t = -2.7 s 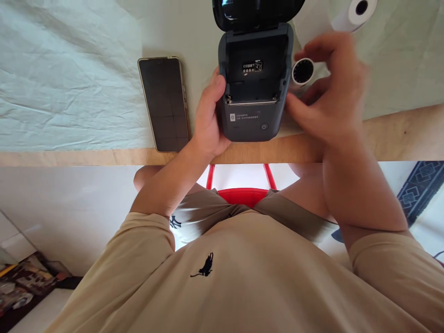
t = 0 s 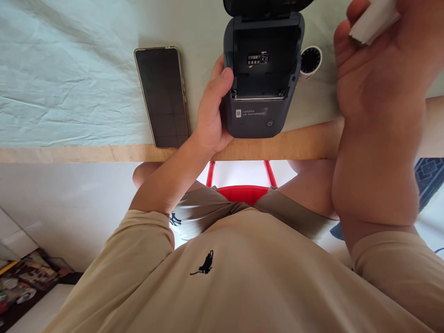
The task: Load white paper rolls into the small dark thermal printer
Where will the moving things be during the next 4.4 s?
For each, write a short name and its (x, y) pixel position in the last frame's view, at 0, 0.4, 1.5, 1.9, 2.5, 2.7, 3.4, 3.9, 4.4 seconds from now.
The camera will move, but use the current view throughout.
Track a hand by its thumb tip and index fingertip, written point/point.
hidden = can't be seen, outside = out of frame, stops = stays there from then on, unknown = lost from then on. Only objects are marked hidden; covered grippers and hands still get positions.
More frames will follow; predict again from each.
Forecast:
small dark thermal printer: (262, 76) (262, 82) (262, 86) (262, 87) (263, 78) (262, 77) (268, 79) (271, 82) (269, 74)
thick white paper roll with narrow core: (376, 19) (305, 53) (277, 61) (272, 66) (265, 77) (259, 75) (268, 79) (272, 82) hidden
left hand: (231, 66)/(246, 56) (244, 71)/(254, 57) (239, 66)/(251, 54) (244, 68)/(254, 59) (235, 68)/(250, 56) (245, 86)/(243, 51) (256, 105)/(245, 51) (249, 79)/(236, 43) (243, 97)/(245, 41)
right hand: outside (305, 68)/(313, 53) (288, 87)/(298, 62) (274, 105)/(290, 78) (278, 103)/(274, 92) (267, 120)/(265, 103) (311, 71)/outside (361, 23)/outside (305, 93)/(296, 52)

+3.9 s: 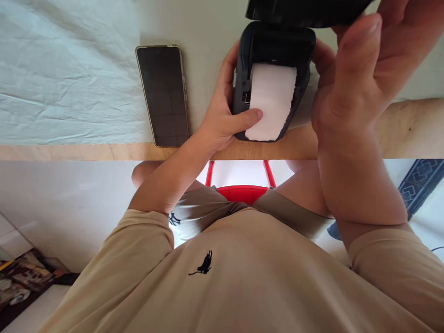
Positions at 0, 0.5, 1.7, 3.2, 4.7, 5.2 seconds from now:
small dark thermal printer: (273, 81) (270, 73) (270, 78) (263, 78) (255, 72) (246, 70)
thick white paper roll with narrow core: (273, 81) hidden hidden (266, 71) (380, 3) (344, 13)
left hand: (251, 78)/(238, 43) (244, 96)/(247, 41) (223, 57)/(261, 47) (234, 59)/(248, 56) (216, 59)/(243, 63) (196, 54)/(232, 66)
right hand: (362, 23)/outside (307, 92)/(297, 51) (299, 87)/(288, 33) unknown

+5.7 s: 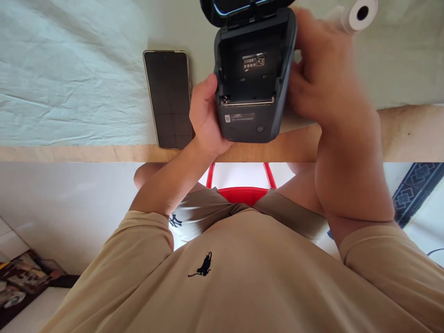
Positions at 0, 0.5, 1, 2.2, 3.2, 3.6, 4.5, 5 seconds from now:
small dark thermal printer: (253, 79) (256, 81) (259, 81) (263, 85) (268, 90) (272, 90) (267, 80) (278, 87)
thin white paper roll with wide black core: hidden hidden (340, 35) (306, 84) (287, 82) (284, 84) (268, 78) (277, 88)
left hand: (212, 64)/(242, 73) (211, 59)/(242, 74) (208, 53)/(246, 73) (242, 69)/(255, 64) (252, 92)/(260, 61) (254, 94)/(260, 62) (258, 99)/(246, 59) (260, 112)/(262, 64)
right hand: (290, 64)/(274, 39) (290, 72)/(279, 63) (352, 50)/outside (295, 108)/(292, 26) (281, 91)/(287, 81) (292, 94)/(278, 82) (295, 95)/(291, 66) (367, 33)/outside

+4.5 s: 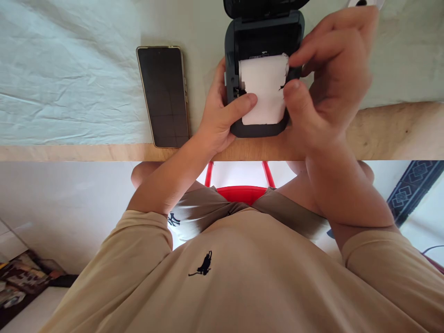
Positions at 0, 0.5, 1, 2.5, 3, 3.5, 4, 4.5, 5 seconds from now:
small dark thermal printer: (264, 76) (274, 83) (274, 73) (273, 83) (273, 84) (272, 87) (269, 88) (266, 85) (264, 78)
thin white paper roll with wide black core: (264, 74) (273, 85) (270, 87) hidden hidden (275, 80) (275, 89) (300, 67) (337, 35)
left hand: (254, 96)/(242, 55) (257, 110)/(258, 60) (256, 110)/(251, 61) (226, 62)/(276, 60) (227, 63)/(270, 63) (239, 74)/(258, 57) (245, 74)/(262, 59) (234, 69)/(251, 61) (226, 66)/(246, 58)
right hand: (291, 91)/(288, 62) (365, 26)/outside unknown

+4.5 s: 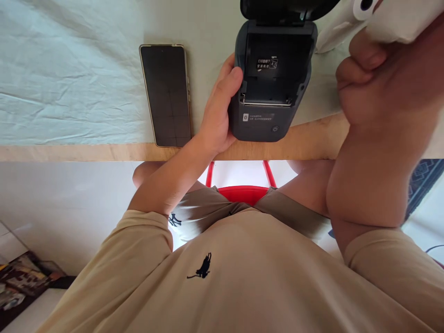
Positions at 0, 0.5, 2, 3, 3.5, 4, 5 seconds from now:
thin white paper roll with wide black core: (306, 63) (344, 29) (312, 64) stops
thick white paper roll with narrow core: (347, 19) hidden hidden (321, 47) (321, 47) (377, 36) (353, 22)
left hand: (239, 66)/(256, 57) (230, 63)/(251, 54) (229, 60)/(251, 58) (229, 60)/(250, 60) (230, 59)/(253, 58) stops

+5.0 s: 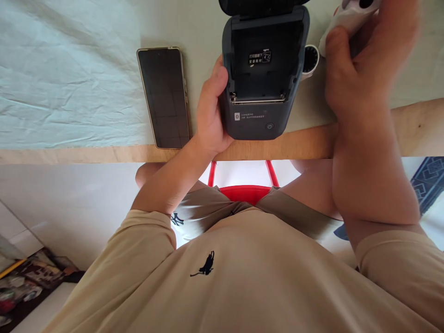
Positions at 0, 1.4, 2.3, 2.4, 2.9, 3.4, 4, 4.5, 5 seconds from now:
small dark thermal printer: (262, 76) (258, 87) (260, 76) (262, 76) (274, 85) (274, 76) (270, 85) (271, 84) (271, 81)
thick white paper roll with narrow core: (350, 17) (286, 59) (259, 74) (262, 74) (275, 87) hidden hidden hidden hidden
left hand: (226, 61)/(247, 56) (233, 71)/(250, 57) (251, 88)/(241, 54) (252, 91)/(242, 53) (260, 110)/(264, 29) (265, 110)/(236, 41) (236, 94)/(242, 34) (237, 80)/(255, 31) (219, 66)/(247, 37)
right hand: (343, 45)/outside (336, 65)/(312, 37) (272, 112)/(269, 84) (279, 101)/(277, 65) unknown

